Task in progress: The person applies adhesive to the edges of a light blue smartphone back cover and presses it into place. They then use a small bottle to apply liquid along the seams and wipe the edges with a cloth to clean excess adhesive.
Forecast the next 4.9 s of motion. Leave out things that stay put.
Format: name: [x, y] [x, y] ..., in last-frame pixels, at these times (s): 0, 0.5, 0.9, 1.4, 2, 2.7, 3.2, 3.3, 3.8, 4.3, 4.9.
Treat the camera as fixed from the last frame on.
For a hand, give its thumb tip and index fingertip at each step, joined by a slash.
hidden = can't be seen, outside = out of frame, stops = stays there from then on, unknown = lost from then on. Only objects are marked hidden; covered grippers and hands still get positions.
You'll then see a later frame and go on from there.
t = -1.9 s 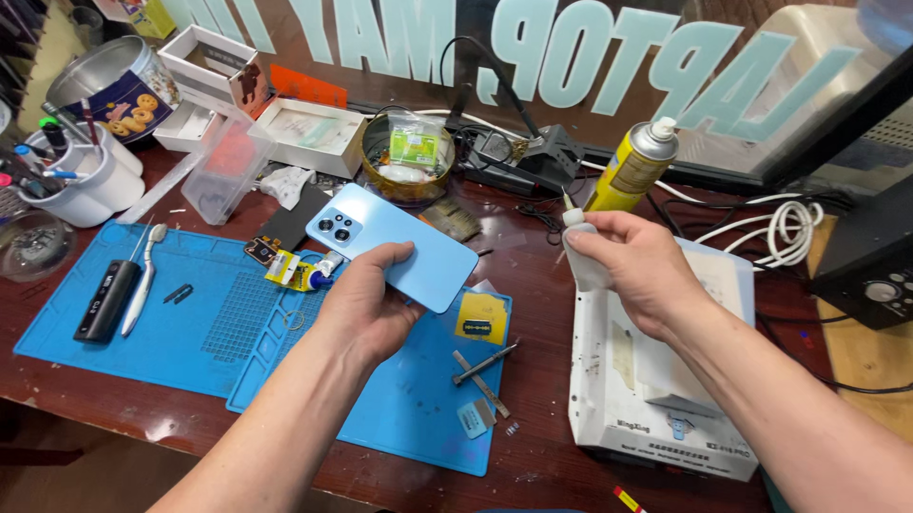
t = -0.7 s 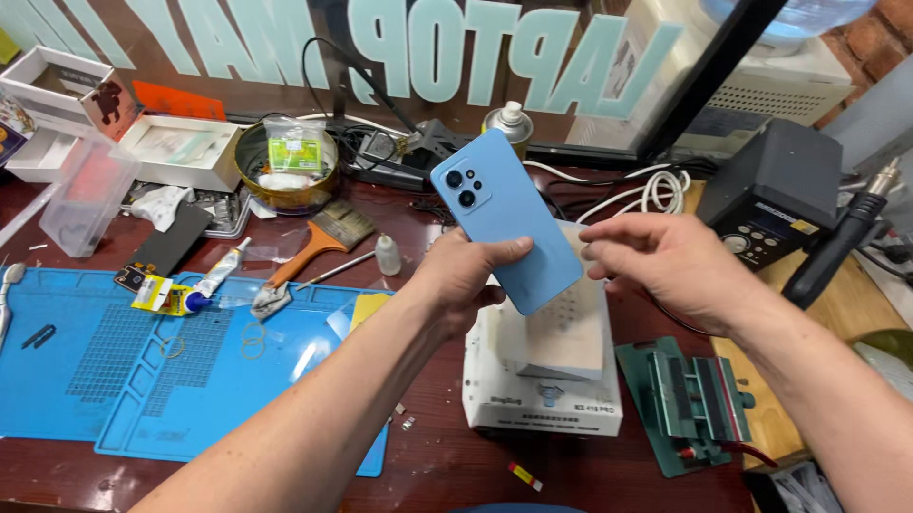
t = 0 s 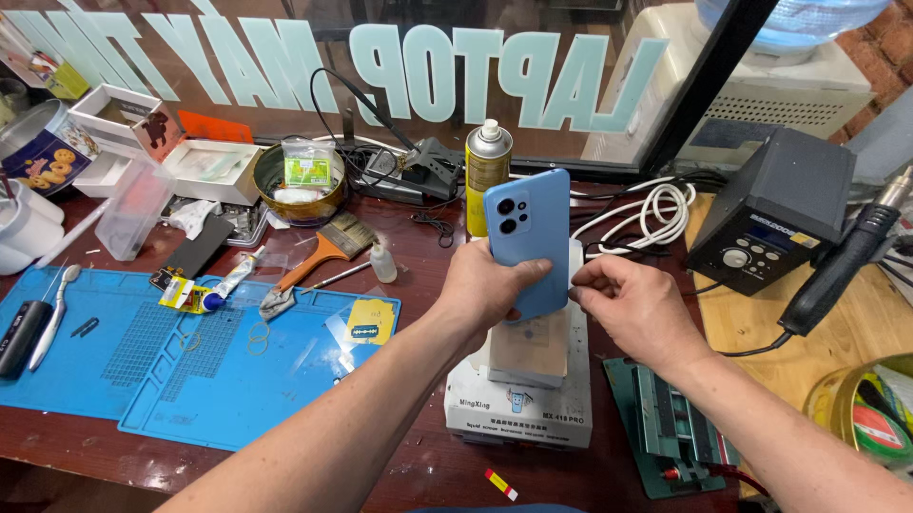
light blue smartphone: [529, 242] [530, 241] [531, 241] [530, 241] [527, 240] [512, 243] [519, 274] stops
thin clear plastic sheet: [573, 289] [572, 291] [570, 294] [569, 298] [567, 299] [579, 279] [583, 259] [581, 257] [576, 262] [600, 258] [597, 256]
left hand: [548, 265]/[541, 261] [549, 262]/[538, 259] [548, 262]/[538, 259] [547, 262]/[539, 259] [545, 263]/[535, 259] [528, 243]/[528, 243] [444, 225]/[464, 246] [446, 230]/[459, 255] [562, 277]/[565, 259] [573, 281]/[576, 262] [588, 294]/[585, 258]
right hand: [576, 293]/[578, 284] [579, 297]/[575, 291] [576, 301]/[572, 294] [571, 308]/[565, 307] [570, 307]/[567, 302] [583, 291]/[578, 280] [587, 273]/[581, 258] [583, 269]/[579, 255] [586, 273]/[571, 252] [610, 266]/[603, 258] [609, 270]/[599, 264]

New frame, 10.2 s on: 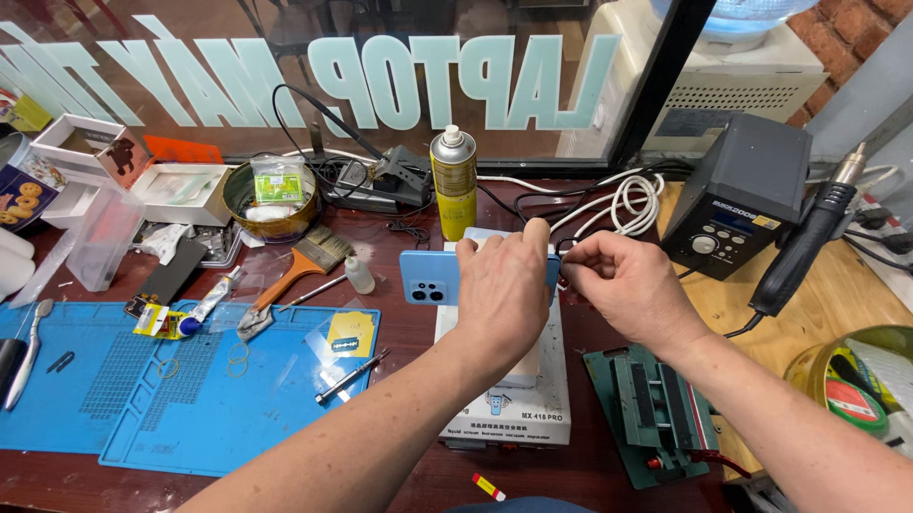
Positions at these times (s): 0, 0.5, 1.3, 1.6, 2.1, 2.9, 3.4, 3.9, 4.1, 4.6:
thin clear plastic sheet: [561, 264] [557, 266] [559, 267] [572, 272] [568, 277] [560, 264] [553, 250] stops
left hand: [533, 279]/[534, 256] [526, 279]/[533, 257] [531, 282]/[537, 257] [534, 291]/[535, 262] [531, 292]/[539, 276] [536, 289]/[534, 258] [537, 313]/[534, 243] stops
right hand: [566, 269]/[564, 266] [560, 275]/[562, 272] [571, 273]/[569, 273] [588, 278]/[583, 275] [584, 284]/[576, 273] [571, 271]/[560, 264] [561, 253]/[552, 244] stops

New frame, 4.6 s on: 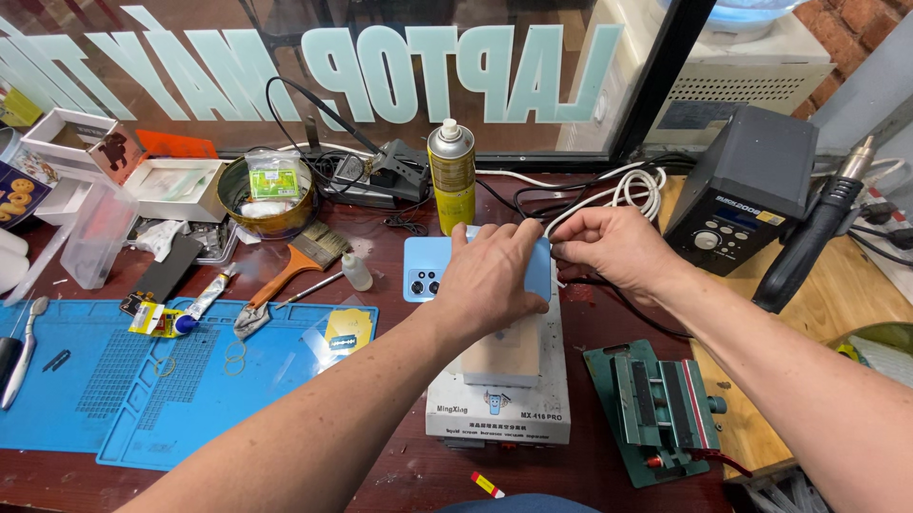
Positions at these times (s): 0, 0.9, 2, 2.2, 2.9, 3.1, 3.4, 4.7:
light blue smartphone: [476, 269] [476, 270] [476, 273] [476, 274] [441, 268] stops
small translucent needle-tip bottle: [357, 272] [357, 272] [357, 272] [357, 272] [357, 272] [357, 272] [382, 275] [517, 238]
thin clear plastic sheet: [551, 242] [550, 243] [566, 243] [576, 250] [374, 281] [318, 257] [381, 251] [336, 242]
left hand: [541, 313]/[534, 240] [541, 311]/[531, 241] [541, 311]/[529, 237] [541, 313]/[528, 241] [373, 277]/[383, 289] [282, 319]/[286, 329] [271, 334]/[265, 356] [367, 257]/[355, 218]
right hand: [558, 249]/[553, 242] [554, 246]/[553, 244] [585, 238]/[582, 236] [599, 246]/[595, 246] [392, 271]/[392, 265] [326, 284]/[354, 258] [352, 284]/[379, 252] [492, 224]/[509, 204]

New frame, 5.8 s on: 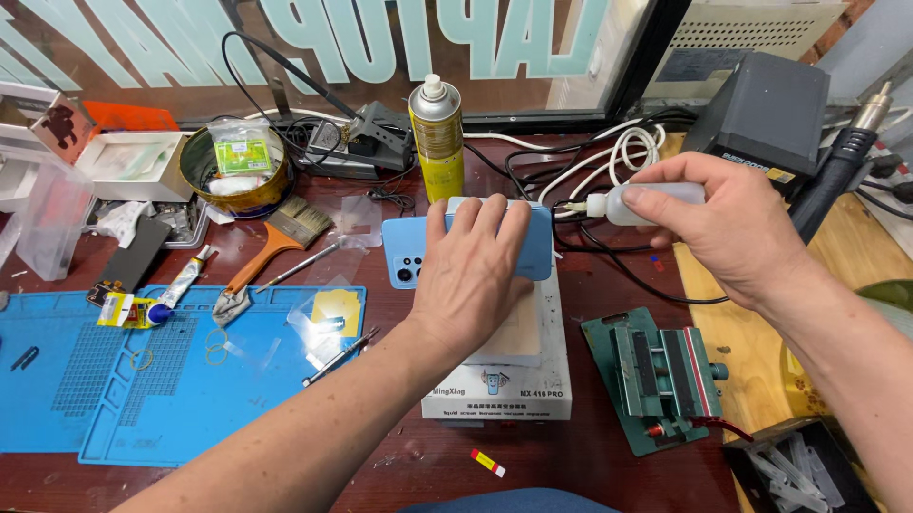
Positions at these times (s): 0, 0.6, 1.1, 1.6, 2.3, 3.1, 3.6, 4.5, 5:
small translucent needle-tip bottle: [645, 204] [643, 209] [638, 195] [632, 188] [645, 224] [579, 264] stops
thin clear plastic sheet: hidden hidden hidden hidden [295, 331] [295, 331] [256, 340] [221, 328] [228, 316]
left hand: [523, 286]/[521, 212] [525, 285]/[525, 212] [526, 279]/[527, 213] [524, 280]/[527, 215] [518, 276]/[526, 210] [439, 245]/[425, 221] [259, 349]/[238, 343] [234, 347]/[242, 322] [225, 330]/[238, 317]
right hand: [632, 196]/[628, 189] [631, 197]/[627, 196] [617, 198]/[622, 187] [610, 196]/[618, 181] [650, 212]/[632, 205] [633, 262]/[648, 211] [470, 193]/[465, 184] [260, 347]/[260, 335] [282, 356]/[274, 344]

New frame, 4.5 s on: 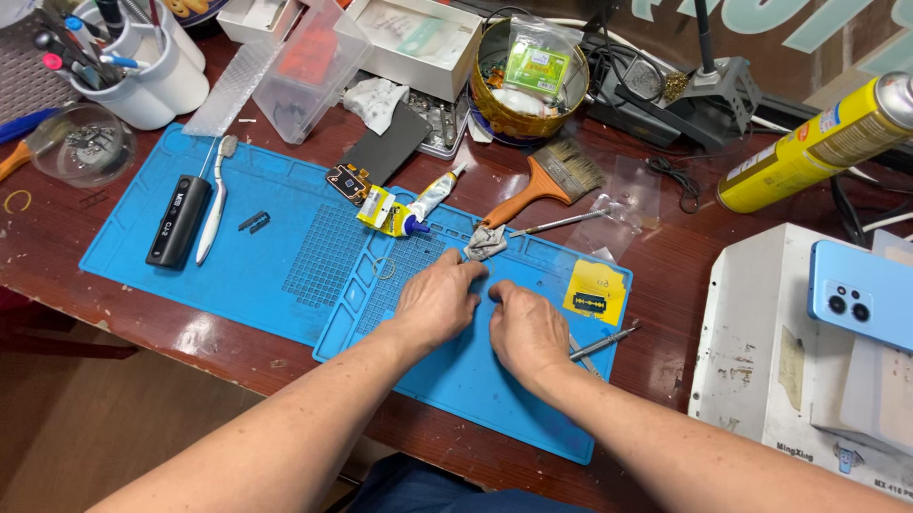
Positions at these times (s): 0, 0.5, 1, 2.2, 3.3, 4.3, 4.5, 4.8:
light blue smartphone: [885, 296] [885, 296] [885, 296] [885, 296] [904, 320] outside outside outside
thin clear plastic sheet: [476, 278] [483, 265] [489, 283] [643, 262] outside outside outside outside
left hand: [472, 298]/[481, 272] [462, 274]/[473, 263] [461, 273]/[469, 265] [618, 226]/[612, 240] outside outside outside outside
right hand: [498, 307]/[495, 292] [523, 326]/[516, 311] [531, 322]/[526, 315] [645, 274]/[634, 269] outside outside outside outside

